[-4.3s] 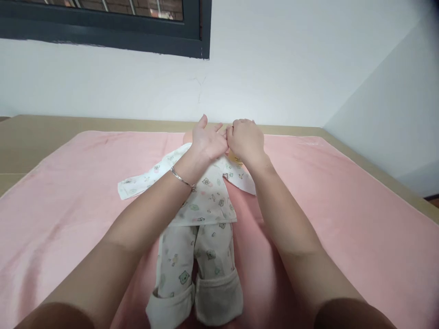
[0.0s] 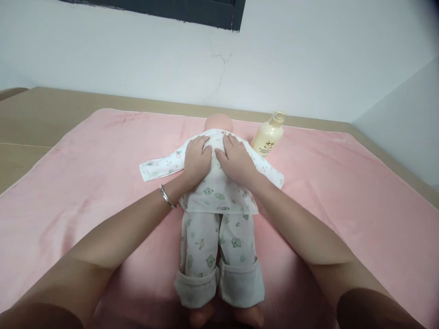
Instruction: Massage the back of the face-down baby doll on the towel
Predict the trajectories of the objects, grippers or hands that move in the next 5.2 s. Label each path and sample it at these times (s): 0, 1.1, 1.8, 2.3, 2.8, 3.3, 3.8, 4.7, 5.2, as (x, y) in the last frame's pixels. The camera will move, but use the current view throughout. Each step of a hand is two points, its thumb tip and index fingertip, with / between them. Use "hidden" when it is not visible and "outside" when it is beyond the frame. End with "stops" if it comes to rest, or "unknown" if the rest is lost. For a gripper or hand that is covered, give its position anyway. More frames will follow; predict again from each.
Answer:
left hand: (207, 147)/(212, 139) (206, 147)/(212, 140) (210, 146)/(211, 143) (211, 146)/(211, 152) (212, 147)/(210, 152) (215, 153)/(216, 157) (213, 145)/(208, 133) (217, 153)/(213, 140) (212, 147)/(212, 149)
right hand: (215, 151)/(219, 137) (215, 155)/(216, 142) (218, 152)/(218, 142) (219, 152)/(222, 151) (221, 149)/(221, 149) (224, 144)/(224, 143) (219, 147)/(220, 137) (225, 144)/(224, 147) (221, 148)/(221, 143)

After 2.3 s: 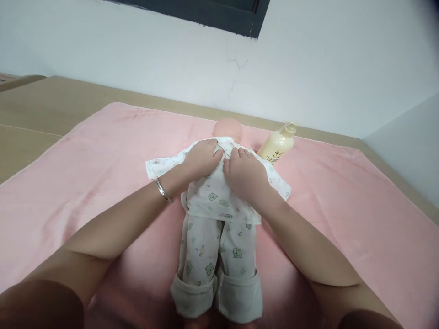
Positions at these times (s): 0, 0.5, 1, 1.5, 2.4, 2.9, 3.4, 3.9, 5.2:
left hand: (219, 150)/(219, 156) (220, 151)/(218, 156) (223, 158)/(223, 161) (222, 149)/(217, 137) (225, 158)/(222, 144) (220, 151)/(220, 153) (218, 145)/(216, 154) (219, 154)/(220, 160) (220, 161)/(220, 167)
right hand: (228, 157)/(230, 156) (230, 154)/(229, 154) (233, 150)/(233, 148) (228, 152)/(229, 141) (234, 149)/(232, 152) (230, 154)/(230, 148) (226, 160)/(230, 151) (229, 154)/(233, 155) (233, 149)/(233, 154)

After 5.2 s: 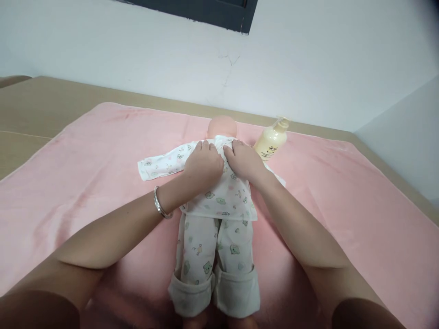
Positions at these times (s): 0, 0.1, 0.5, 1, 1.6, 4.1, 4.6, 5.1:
left hand: (215, 159)/(215, 165) (213, 154)/(213, 162) (219, 159)/(218, 157) (213, 148)/(217, 149) (214, 153)/(214, 152) (183, 116)/(187, 100) (203, 131)/(210, 111) (240, 110)/(250, 110)
right hand: (227, 146)/(228, 152) (225, 150)/(226, 154) (226, 147)/(227, 151) (224, 146)/(222, 141) (226, 147)/(224, 143) unknown

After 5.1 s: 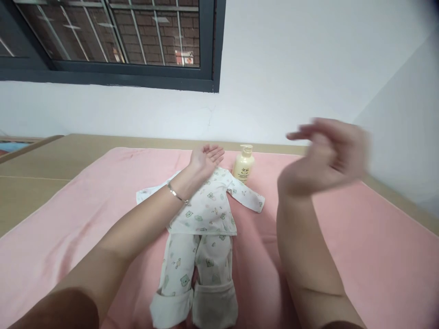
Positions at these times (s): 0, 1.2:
left hand: (211, 146)/(218, 145) (189, 132)/(206, 134)

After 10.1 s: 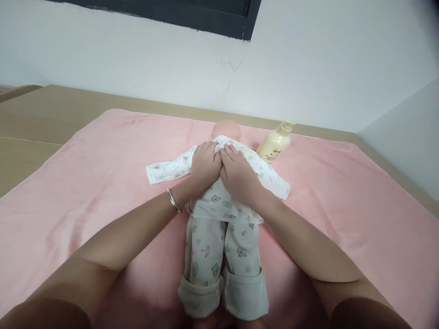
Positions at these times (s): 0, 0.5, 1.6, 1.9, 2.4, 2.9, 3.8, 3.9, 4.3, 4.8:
left hand: (217, 152)/(222, 151) (219, 153)/(219, 147) (221, 150)/(218, 155) (222, 156)/(221, 161) (222, 155)/(215, 159) (221, 151)/(219, 157) (220, 151)/(219, 156) (221, 153)/(220, 156) (218, 151)/(217, 158) (221, 152)/(219, 154)
right hand: (223, 163)/(219, 149) (226, 160)/(224, 147) (229, 154)/(229, 153) (230, 151)/(233, 149) (230, 150)/(233, 154) (229, 152)/(231, 152) (227, 157)/(228, 149) (228, 153)/(229, 151) (227, 157)/(229, 151) (231, 151)/(233, 154)

